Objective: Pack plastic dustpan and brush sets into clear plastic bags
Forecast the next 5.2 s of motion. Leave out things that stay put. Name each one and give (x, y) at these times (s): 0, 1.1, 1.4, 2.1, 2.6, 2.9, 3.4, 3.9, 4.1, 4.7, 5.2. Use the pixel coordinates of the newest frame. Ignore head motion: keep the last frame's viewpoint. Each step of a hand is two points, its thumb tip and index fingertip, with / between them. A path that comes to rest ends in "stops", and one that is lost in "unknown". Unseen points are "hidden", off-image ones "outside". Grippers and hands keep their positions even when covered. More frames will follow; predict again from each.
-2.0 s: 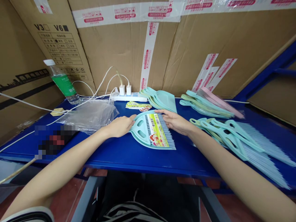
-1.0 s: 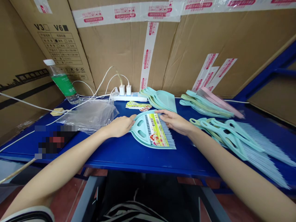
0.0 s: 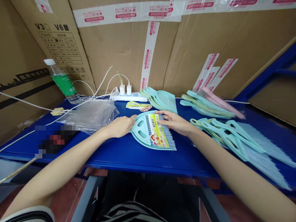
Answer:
mint dustpan and brush set with yellow label: (152, 131) (152, 131) (152, 131) (155, 130) (158, 128) (162, 126) (157, 126) (155, 124) stops
clear plastic bag: (92, 115) (92, 115) (92, 115) (92, 115) (101, 120) (107, 123) (115, 126) (115, 123) (115, 124) (116, 126) (119, 127)
left hand: (134, 122)/(135, 121) (134, 122)/(135, 121) (134, 122)/(135, 122) (123, 110)/(123, 109) unknown
right hand: (155, 120)/(151, 114) (154, 122)/(150, 119) (154, 124)/(150, 120) (158, 122)/(155, 118) (161, 121)/(157, 117) (164, 118)/(161, 113) (161, 117)/(158, 112) (161, 116)/(157, 111) (161, 115)/(157, 110) stops

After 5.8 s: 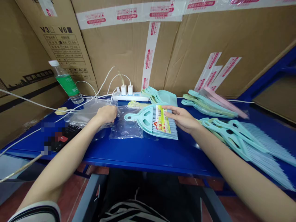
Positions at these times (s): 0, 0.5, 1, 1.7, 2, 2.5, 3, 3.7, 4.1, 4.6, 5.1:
mint dustpan and brush set with yellow label: (154, 121) (152, 124) (150, 126) (145, 126) (144, 126) (144, 126) (144, 127) (144, 127) (142, 126) (141, 126) (138, 126)
clear plastic bag: (127, 125) (133, 127) (134, 127) (139, 129) stops
left hand: (114, 115)/(115, 119) (123, 116)/(122, 120) (122, 119)/(117, 124) (116, 118)/(113, 122) (115, 117)/(115, 122) (115, 118)/(115, 120) (115, 118)/(115, 121) (115, 117)/(115, 121) (113, 117)/(114, 120) (111, 116)/(112, 120) (109, 116)/(110, 119)
right hand: (161, 113)/(159, 108) (158, 116)/(156, 112) (158, 117)/(155, 115) (160, 117)/(156, 115) (157, 119)/(153, 117) (152, 121)/(147, 115) (152, 121)/(148, 115) (154, 119)/(150, 114) (159, 118)/(153, 115) (158, 123)/(154, 117) (159, 123)/(155, 117)

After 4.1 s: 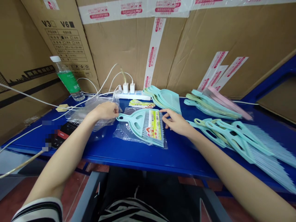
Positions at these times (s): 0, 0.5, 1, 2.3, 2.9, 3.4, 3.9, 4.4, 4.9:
mint dustpan and brush set with yellow label: (144, 125) (143, 125) (139, 125) (139, 125) (136, 125) (137, 127) (137, 127) (139, 128) (140, 129)
clear plastic bag: (141, 128) (140, 128) (141, 128) (140, 128) (140, 130) (139, 131) (140, 131) (142, 133) (143, 134)
left hand: (115, 115)/(115, 118) (113, 114)/(113, 118) (111, 114)/(111, 117) (110, 115)/(110, 117) (109, 114)/(108, 116) (111, 110)/(110, 112) (113, 110)/(112, 110) (118, 111)/(116, 115) (120, 112)/(120, 116)
right hand: (161, 118)/(156, 114) (160, 122)/(156, 116) (161, 122)/(157, 116) (158, 123)/(154, 120) (157, 124)/(157, 120) (161, 122)/(161, 126) (161, 121)/(151, 112) (167, 124)/(154, 117) (166, 123)/(164, 126)

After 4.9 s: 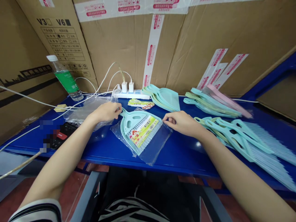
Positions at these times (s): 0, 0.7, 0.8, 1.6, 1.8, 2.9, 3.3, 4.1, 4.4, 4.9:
mint dustpan and brush set with yellow label: (139, 128) (140, 128) (140, 128) (141, 128) (141, 128) (144, 126) (145, 127) (147, 121) stops
clear plastic bag: (142, 134) (143, 132) (143, 132) (144, 131) (144, 131) (148, 130) (148, 130) (150, 124) stops
left hand: (119, 112)/(118, 116) (125, 116)/(120, 121) (126, 117)/(121, 121) (126, 118)/(124, 120) (126, 117)/(125, 120) (127, 116)/(124, 117) (128, 132)/(116, 133) (129, 125)/(122, 127) (130, 126)/(123, 127) (130, 131)/(124, 126)
right hand: (165, 122)/(163, 125) (160, 120)/(156, 121) (161, 121)/(155, 120) (160, 121)/(158, 124) (160, 122)/(158, 124) (165, 130)/(157, 116) (164, 131)/(156, 116) (166, 131)/(158, 112) (167, 131)/(158, 112) (165, 130)/(156, 112)

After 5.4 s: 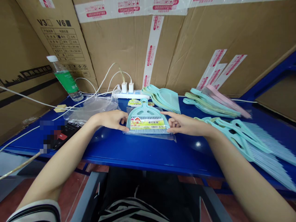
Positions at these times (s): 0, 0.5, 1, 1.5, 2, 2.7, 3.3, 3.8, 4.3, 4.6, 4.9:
left hand: (129, 132)/(124, 126) (128, 132)/(124, 126) (127, 134)/(121, 131) (127, 133)/(120, 130) (126, 132)/(120, 130) (130, 127)/(120, 126) (129, 130)/(125, 128) (131, 131)/(138, 135) stops

